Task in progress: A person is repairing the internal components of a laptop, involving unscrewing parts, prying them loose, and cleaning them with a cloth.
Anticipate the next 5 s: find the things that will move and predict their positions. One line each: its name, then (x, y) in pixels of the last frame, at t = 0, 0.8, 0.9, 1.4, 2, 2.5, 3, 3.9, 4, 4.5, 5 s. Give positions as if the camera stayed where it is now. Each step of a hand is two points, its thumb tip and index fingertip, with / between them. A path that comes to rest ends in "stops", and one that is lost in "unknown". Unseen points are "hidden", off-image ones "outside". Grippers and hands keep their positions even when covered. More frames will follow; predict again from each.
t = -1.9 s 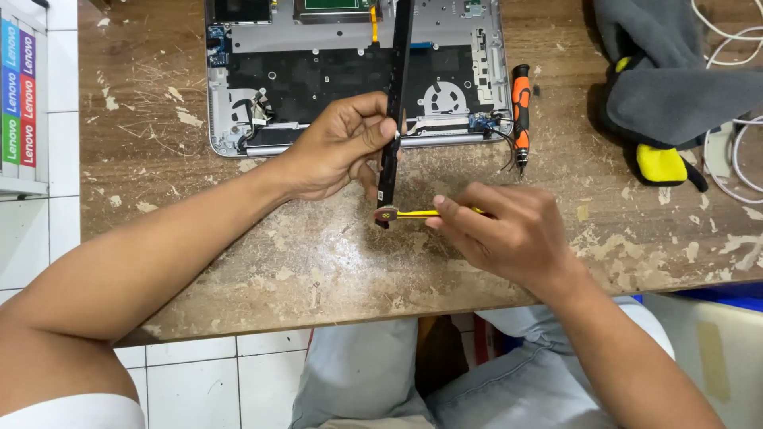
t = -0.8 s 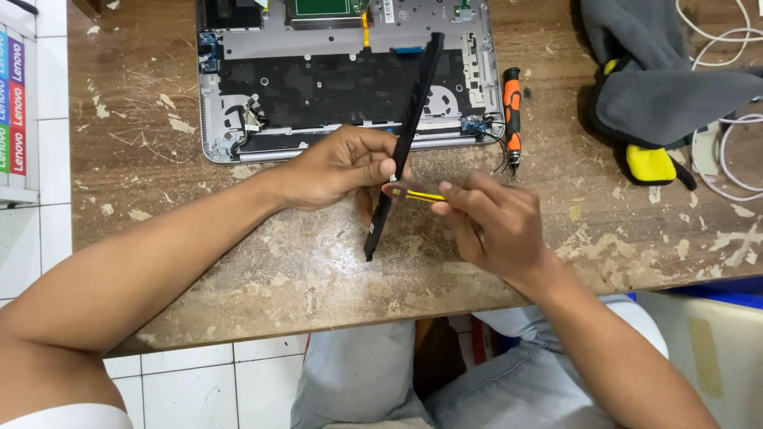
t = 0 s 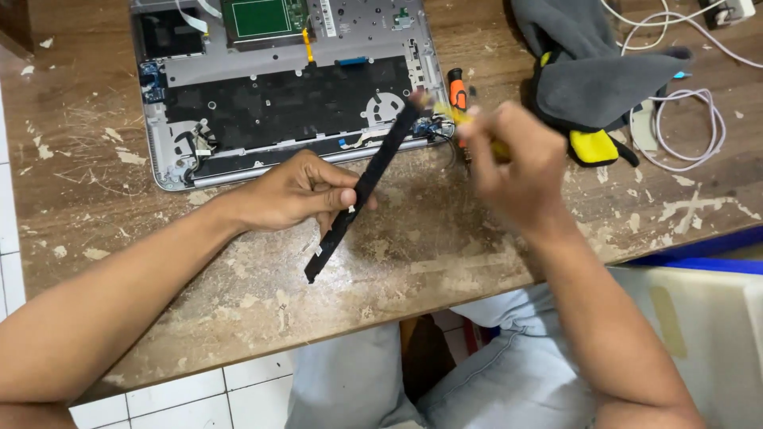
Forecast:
long black laptop speaker bar: (364, 188) (363, 196) (363, 186) (364, 185) (356, 173) (360, 177) (347, 170) (356, 171) (355, 169) (360, 176) (345, 160)
yellow toothbrush: (471, 125) (572, 86) (514, 119) (530, 97) (518, 105) (520, 95) (468, 125) (487, 133) (477, 146) (476, 152) (490, 129)
left hand: (355, 193)/(380, 190) (350, 213)/(357, 227) (350, 202)/(360, 210) (350, 181)/(357, 197) (352, 164)/(346, 194) (346, 164)/(349, 198) (341, 158)/(345, 190) (355, 183)/(377, 166) (353, 179)/(377, 158) (361, 186)/(378, 179) (340, 154)/(364, 185)
right hand: (460, 121)/(467, 137) (572, 69)/(576, 96) (515, 109)/(515, 132) (520, 92)/(526, 100) (511, 95)/(523, 113) (506, 87)/(517, 95) (458, 127)/(469, 136) (473, 128)/(485, 133) (462, 143)/(476, 151) (463, 156)/(473, 159) (481, 121)/(494, 129)

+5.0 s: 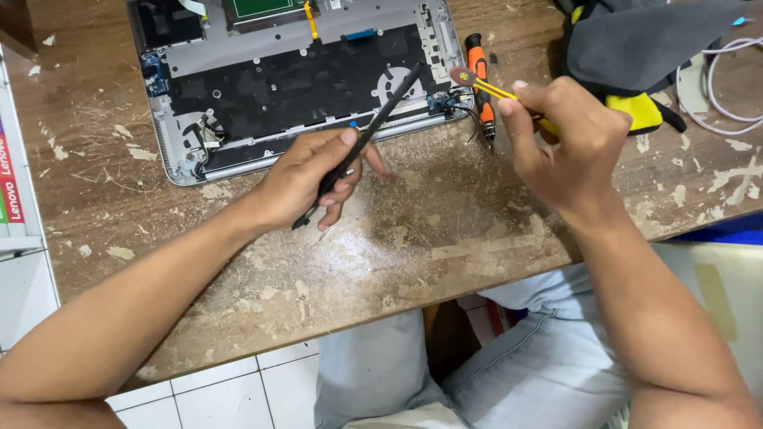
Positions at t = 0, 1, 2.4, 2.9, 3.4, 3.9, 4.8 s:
long black laptop speaker bar: (358, 145) (362, 156) (333, 119) (338, 123) (337, 122) (328, 126) (338, 127)
yellow toothbrush: (516, 101) (481, 112) (380, 221) (388, 209) (385, 220) (379, 229) (377, 244)
left hand: (352, 139)/(379, 171) (355, 142)/(362, 174) (325, 111)/(348, 136) (332, 111)/(353, 138) (330, 111)/(352, 142) (317, 109)/(343, 144) (324, 116)/(344, 153)
right hand: (505, 94)/(520, 102) (471, 112)/(481, 121) (365, 222)/(375, 226) (374, 212)/(383, 214) (371, 226)/(385, 229) (366, 233)/(371, 227) (358, 248)/(360, 244)

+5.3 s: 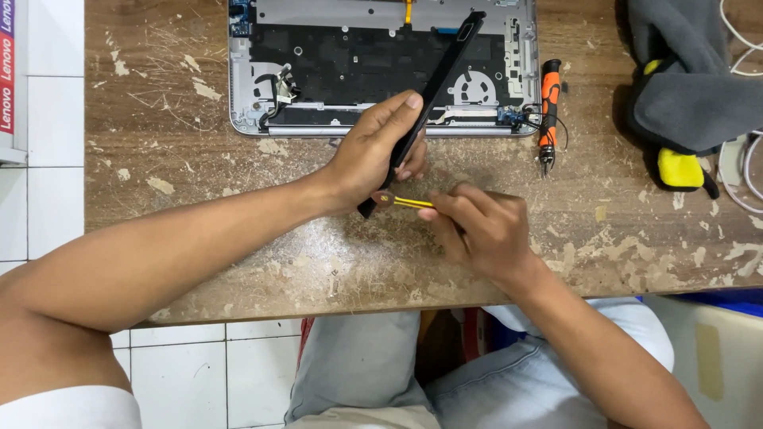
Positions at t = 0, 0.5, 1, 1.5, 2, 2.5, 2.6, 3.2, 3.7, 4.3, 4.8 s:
long black laptop speaker bar: (422, 113) (425, 113) (429, 114) (429, 127) (446, 148) (444, 186) (424, 197) (414, 203) stops
yellow toothbrush: (441, 207) (424, 229) (427, 221) (476, 166) (580, 149) (633, 119) (624, 125) (554, 196) (531, 199) (556, 201) (546, 196)
orange and black screwdriver: (550, 114) (550, 114) (550, 114) (550, 114) (550, 114) (550, 114) (550, 114) (550, 114) (569, 113) (573, 119) (573, 119)
left hand: (411, 99)/(418, 139) (414, 99)/(420, 138) (422, 104)/(428, 139) (428, 111)/(432, 145) (442, 144)/(429, 175) (444, 187)/(425, 207) (439, 198)/(426, 205) (438, 215)/(436, 198) (439, 215)/(439, 201) stops
right hand: (428, 211)/(430, 202) (412, 232)/(413, 229) (412, 224)/(415, 226) (463, 172)/(469, 173) (565, 151)/(567, 163) (622, 99)/(631, 121) (614, 114)/(622, 124) (531, 202)/(546, 201) (505, 203)/(521, 201) (534, 211)/(548, 210) (519, 204)/(529, 203)

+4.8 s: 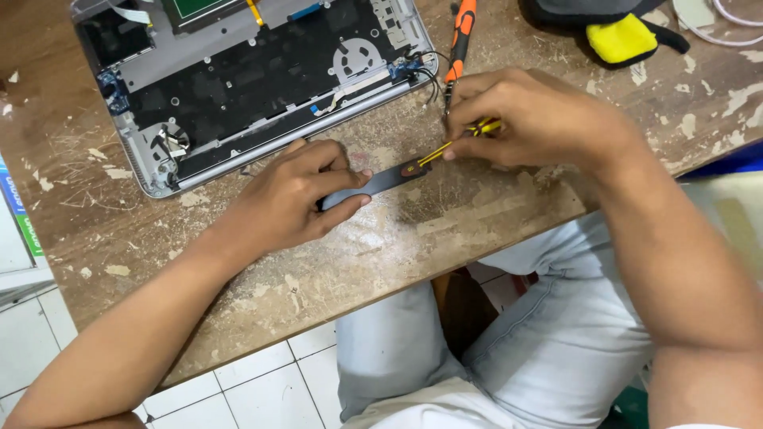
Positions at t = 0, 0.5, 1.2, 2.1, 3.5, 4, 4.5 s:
long black laptop speaker bar: (336, 199) (328, 184) (325, 179) (325, 183) (330, 184) (336, 184) (338, 189)
yellow toothbrush: (467, 138) (451, 137) (434, 144) (458, 135) (508, 140) (508, 140) hidden
grey and yellow cleaning cloth: (602, 19) (602, 19) (602, 19) (602, 19) hidden outside (503, 105)
left hand: (365, 203)/(367, 185) (352, 189)/(355, 161) (349, 185)/(351, 164) (353, 190)/(355, 163) (352, 188)/(358, 153) (354, 188)/(360, 154) (362, 188)/(361, 153)
right hand: (446, 156)/(457, 151) (437, 149)/(448, 139) (420, 158)/(425, 148) (440, 148)/(453, 144) unknown

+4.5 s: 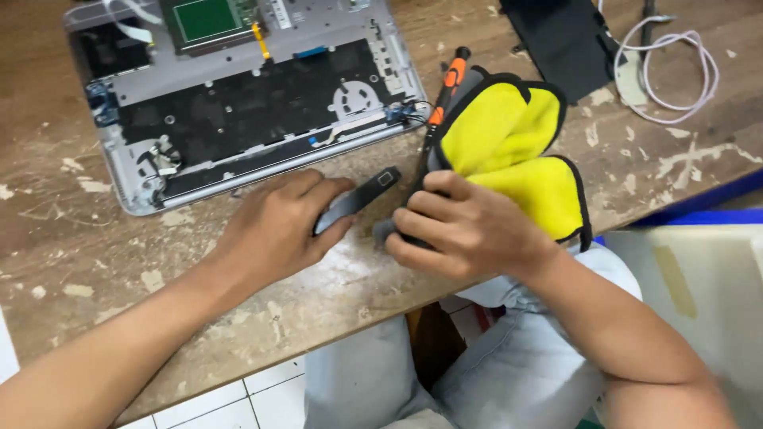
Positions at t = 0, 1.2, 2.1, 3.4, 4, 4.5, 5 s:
long black laptop speaker bar: (327, 218) (332, 237) (355, 233) (356, 224) (358, 221) stops
yellow toothbrush: (447, 182) (447, 182) (447, 182) (447, 182) (447, 182) (444, 183) (465, 86)
grey and yellow cleaning cloth: (507, 161) (477, 155) (492, 151) (464, 170) (484, 141) (526, 160) (504, 161)
left hand: (351, 217)/(351, 184) (352, 230)/(349, 172) (323, 331)/(358, 194) (334, 327)/(357, 156) (333, 324)/(363, 156) (327, 326)/(371, 170) (326, 322)/(371, 176)
right hand: (396, 229)/(401, 234) (360, 184)/(367, 179) (371, 174)/(380, 168) (353, 224)/(359, 219) (456, 158)/(464, 168) (446, 185)/(473, 175) (472, 67)/(502, 60)

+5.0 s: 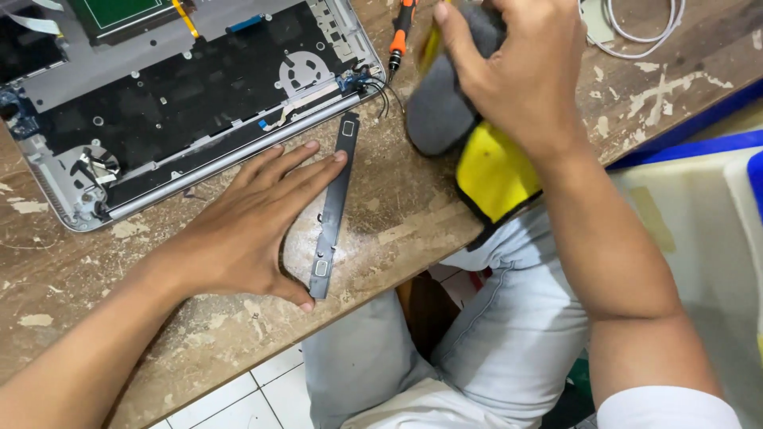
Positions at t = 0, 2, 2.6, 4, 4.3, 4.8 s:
yellow toothbrush: (432, 48) outside stops
grey and yellow cleaning cloth: (477, 125) (474, 137) (485, 139) (452, 127) (470, 124) (459, 137)
left hand: (315, 316)/(340, 159) (262, 55)/(238, 12) (354, 237)/(330, 136) (346, 236)/(326, 194) (345, 303)/(339, 191) (331, 315)/(326, 166)
right hand: (432, 24)/(464, 12) (347, 185)/(344, 178) (360, 138)/(355, 129) (337, 182)/(328, 173) (348, 133)/(345, 125) (347, 151)/(341, 146)

